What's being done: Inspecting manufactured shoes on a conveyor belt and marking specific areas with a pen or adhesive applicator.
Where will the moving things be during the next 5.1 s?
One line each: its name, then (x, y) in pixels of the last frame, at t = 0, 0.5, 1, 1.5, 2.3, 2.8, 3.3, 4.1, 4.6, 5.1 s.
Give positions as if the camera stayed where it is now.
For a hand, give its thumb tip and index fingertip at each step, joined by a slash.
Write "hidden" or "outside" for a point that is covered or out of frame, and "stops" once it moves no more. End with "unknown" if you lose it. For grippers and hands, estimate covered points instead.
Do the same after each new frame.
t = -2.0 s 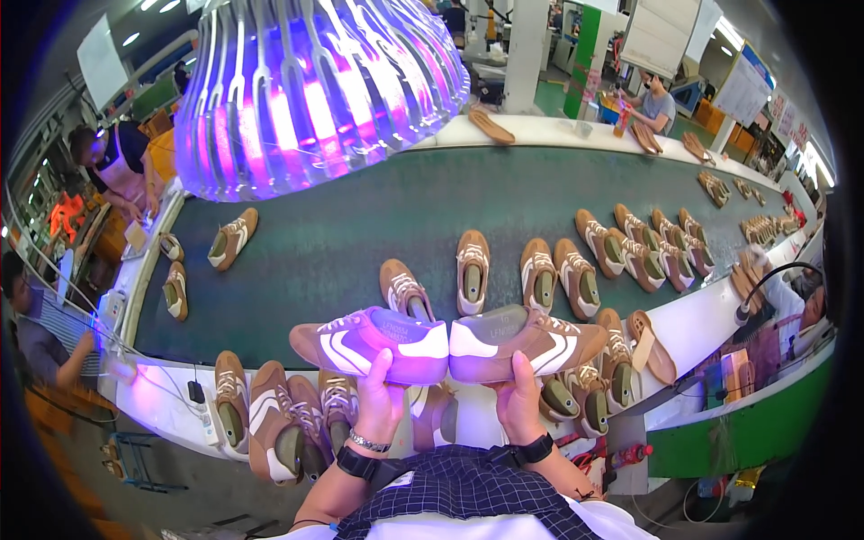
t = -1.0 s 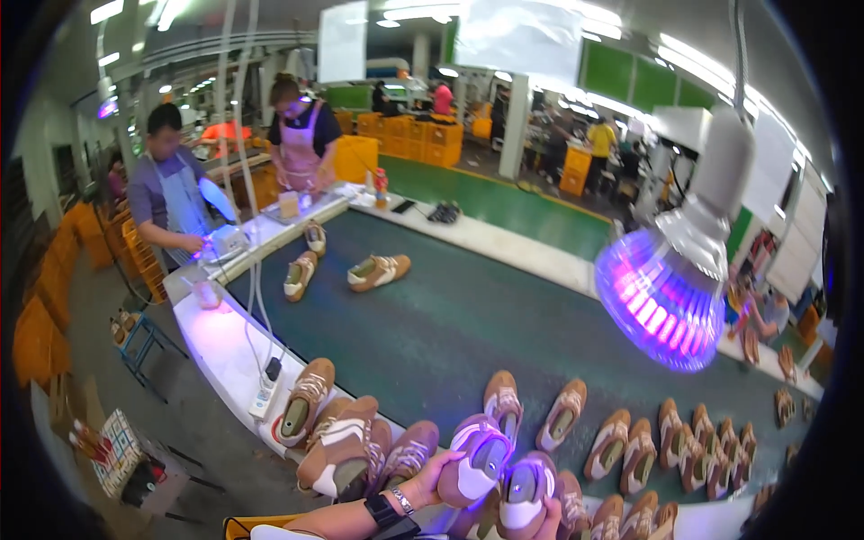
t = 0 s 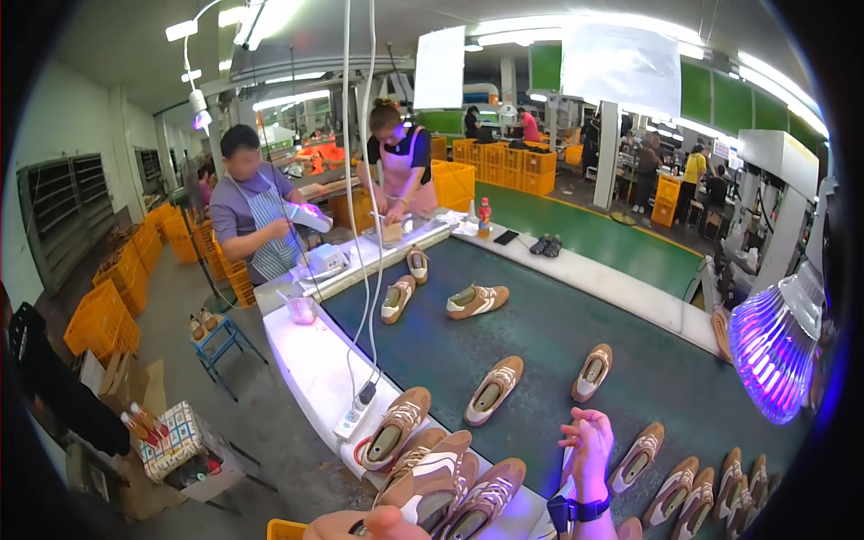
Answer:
brown sneaker with white stripes: (585, 443) (585, 443) (569, 443) (575, 442) (515, 501) (530, 498) (608, 520) (567, 511) (568, 473) (580, 481)
brown sneaker with white stripes: (637, 456) (637, 456) (637, 456) (637, 456) (619, 466) (667, 470) outside outside (677, 510) (677, 529)
left hand: outside outside (485, 509)/(490, 482) (489, 517)/(495, 507) (507, 506)/(517, 500) (513, 493)/(551, 506) (601, 514)/(612, 538) (550, 505)/(570, 506) (564, 471)/(575, 457) (577, 477)/(583, 467)
right hand: (586, 421)/(584, 415) (603, 456)/(606, 452) (571, 453)/(583, 455) (579, 454)/(584, 451) (606, 465)/(628, 466) (661, 504)/(656, 490) outside outside/(608, 534) (674, 523)/(674, 506) (671, 537)/(676, 524)

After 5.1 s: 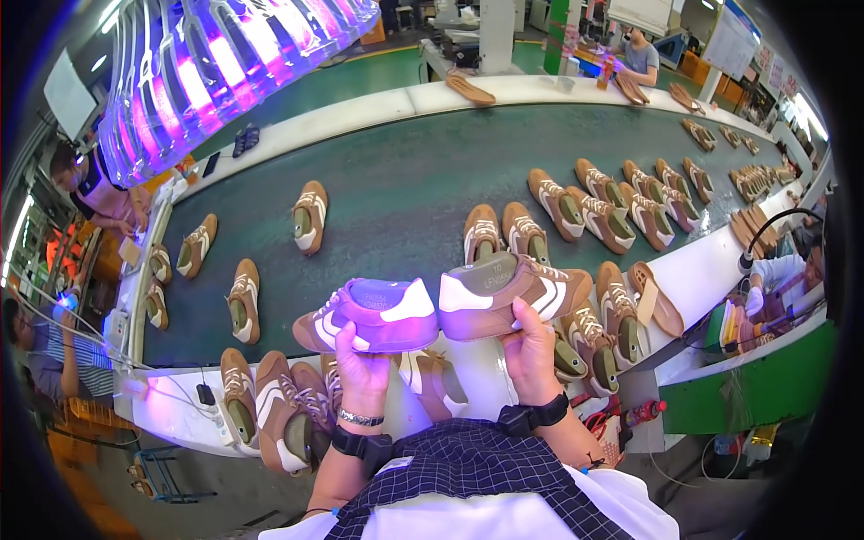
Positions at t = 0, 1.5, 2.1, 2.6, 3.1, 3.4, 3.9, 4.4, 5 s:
brown sneaker with white stripes: (367, 317) (385, 355) stops
brown sneaker with white stripes: (513, 297) (483, 359) (518, 341) (514, 337) (509, 349) (500, 346) (495, 327) (520, 321) (532, 317)
silver marking pen with teal tip: hidden hidden (551, 380) (559, 356) (574, 331) (578, 302) (580, 267) (589, 261) (597, 261)
left hand: (350, 323)/(358, 304) (443, 403)/(417, 329) (506, 372)/(514, 300) (503, 370)/(500, 300) (511, 375)/(512, 324) (508, 375)/(501, 321) (486, 360)/(489, 307) (503, 355)/(517, 303) (516, 350)/(529, 298)
right hand: (521, 303)/(518, 284) (513, 344)/(486, 335) (521, 376)/(546, 350) (523, 372)/(543, 335) (548, 335)/(530, 310) (568, 290)/(553, 266) (552, 282)/(544, 285) (558, 283)/(555, 281) (566, 281)/(564, 279)

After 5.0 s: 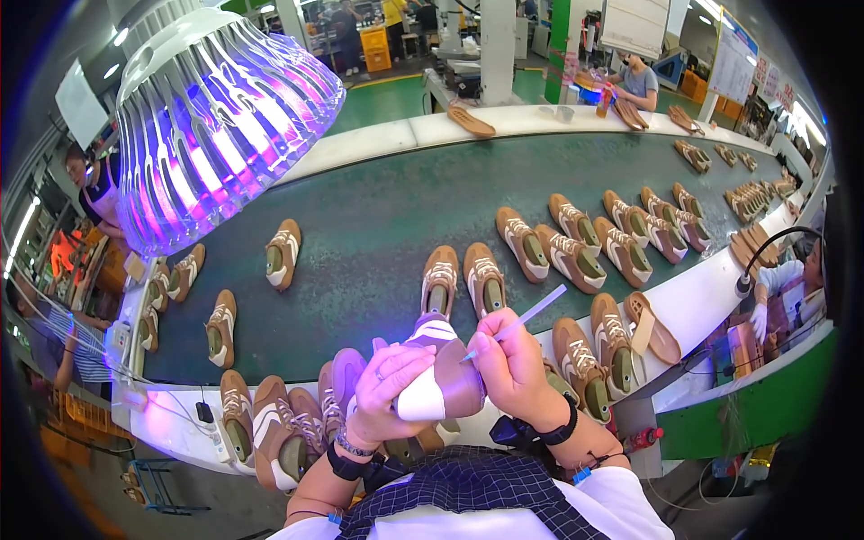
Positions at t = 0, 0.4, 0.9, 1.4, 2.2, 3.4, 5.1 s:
brown sneaker with white stripes: (440, 374) (446, 370) (443, 366) (430, 356) (447, 353) (474, 345) (536, 354)
silver marking pen with teal tip: (516, 321) (529, 330) (527, 325) (503, 292) (531, 310) (564, 360) hidden
left hand: (434, 401)/(435, 357) (441, 396)/(443, 350) (452, 391)/(438, 345) (444, 380)/(421, 336) (467, 379)/(440, 333) (492, 375)/(462, 325) (555, 396)/(562, 372)
right hand: (478, 342)/(478, 339) (491, 340)/(490, 339) (487, 335)/(486, 334) (461, 311)/(463, 311) (492, 318)/(489, 316) (521, 354)/(528, 348) (562, 353)/(540, 349)

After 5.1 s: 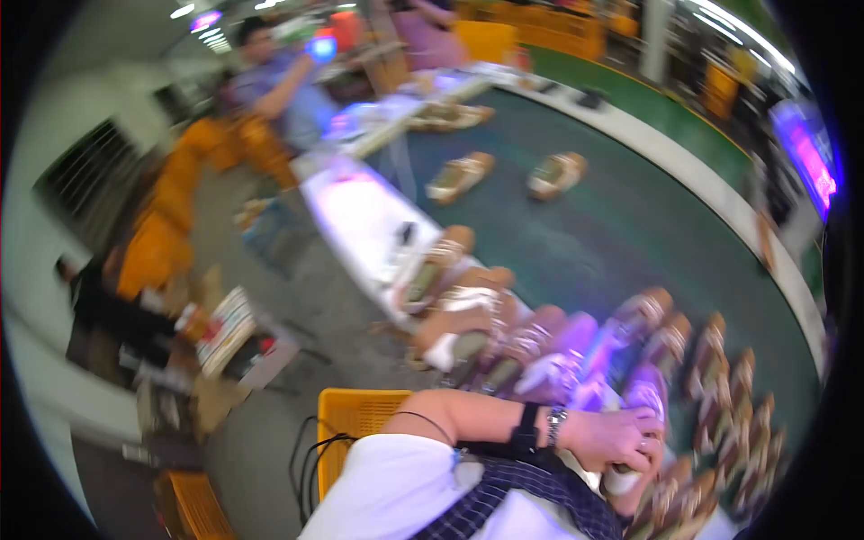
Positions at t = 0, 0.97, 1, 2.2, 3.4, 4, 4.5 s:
brown sneaker with white stripes: (560, 359) (546, 396) (548, 396) (612, 349) (592, 338) (549, 224) (553, 223)
brown sneaker with white stripes: (637, 425) (646, 386) (644, 385) (677, 424) (671, 422) (650, 233) (648, 226)
brown sneaker with white stripes: (637, 319) (637, 319) (637, 319) (637, 319) (637, 319) (637, 319) (621, 287)
left hand: (611, 465)/(636, 455) (537, 409)/(553, 377) (538, 407)/(553, 381) (589, 339)/(598, 334) (576, 342)/(584, 332) (534, 232)/(537, 241) (609, 315)/(599, 288)
right hand: (644, 448)/(638, 427) (652, 394)/(641, 376) (654, 397)/(644, 379) (671, 432)/(674, 412) (657, 433)/(666, 414) (670, 250)/(654, 254) (642, 404)/(645, 400)

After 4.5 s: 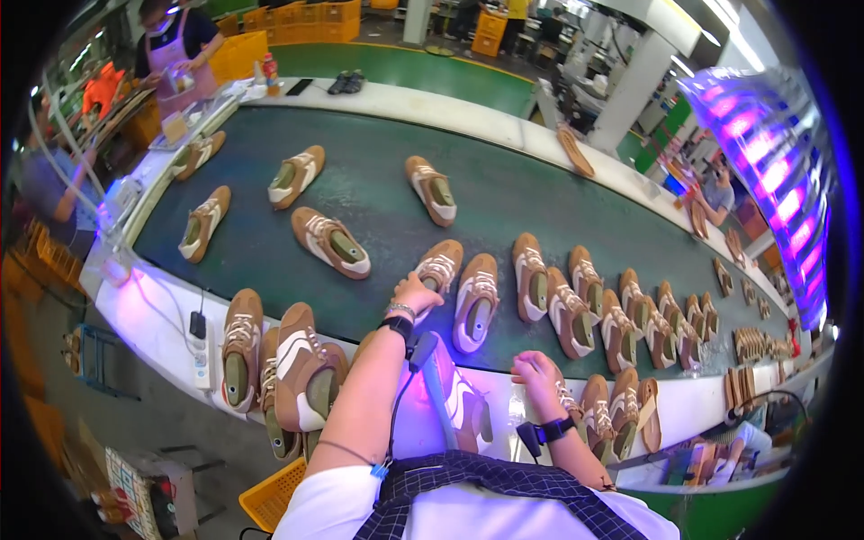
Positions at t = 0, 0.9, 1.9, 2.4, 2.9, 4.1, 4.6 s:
brown sneaker with white stripes: (435, 273) (521, 346) (575, 353) (562, 388) (509, 364) (483, 368) (491, 372)
brown sneaker with white stripes: (564, 401) (564, 401) (576, 366) (557, 386) (592, 367) (601, 388) (613, 395)
left hand: (436, 300)/(412, 278) (449, 402)/(460, 339) (490, 422)/(482, 343) (498, 415)/(494, 362) (449, 340)/(462, 322) (435, 353)/(437, 338) (447, 357)/(446, 337)
right hand: (520, 362)/(521, 356) (551, 442)/(574, 427) (597, 405)/(566, 355) (574, 394)/(539, 371) (606, 370)/(592, 351) (595, 387)/(580, 373) (602, 393)/(587, 379)

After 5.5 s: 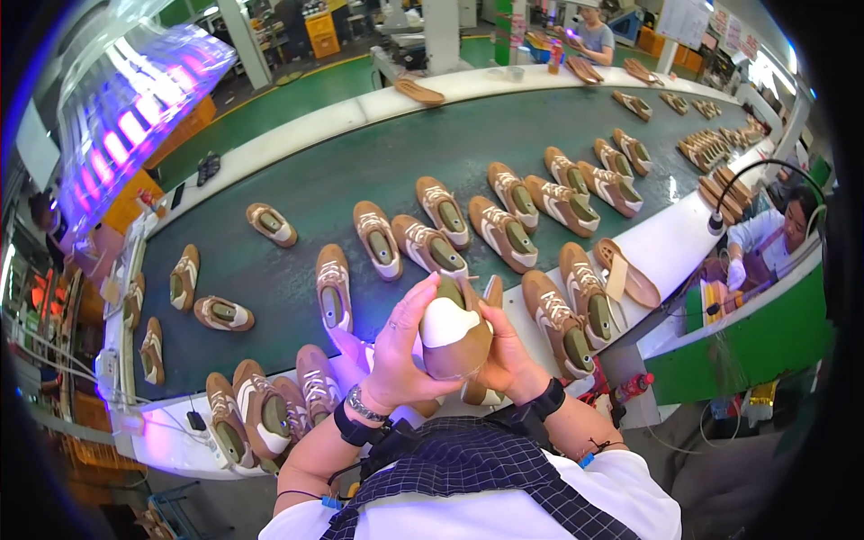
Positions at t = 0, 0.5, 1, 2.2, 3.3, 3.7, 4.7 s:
brown sneaker with white stripes: (452, 328) (421, 327) (418, 319) (357, 351) stops
silver marking pen with teal tip: hidden hidden (460, 334) (409, 276) (421, 294) (432, 304) (450, 340)
left hand: (468, 370)/(434, 286) (430, 352)/(403, 287) (424, 343)/(404, 278) (370, 379)/(347, 339) (374, 383)/(345, 338) (372, 379)/(342, 335) (388, 381)/(348, 328)
right hand: (489, 305)/(454, 304) (443, 359)/(436, 297) (433, 348)/(427, 293) (382, 304)/(379, 312) (385, 321)/(382, 323) (388, 331)/(387, 330) (407, 349)/(408, 341)

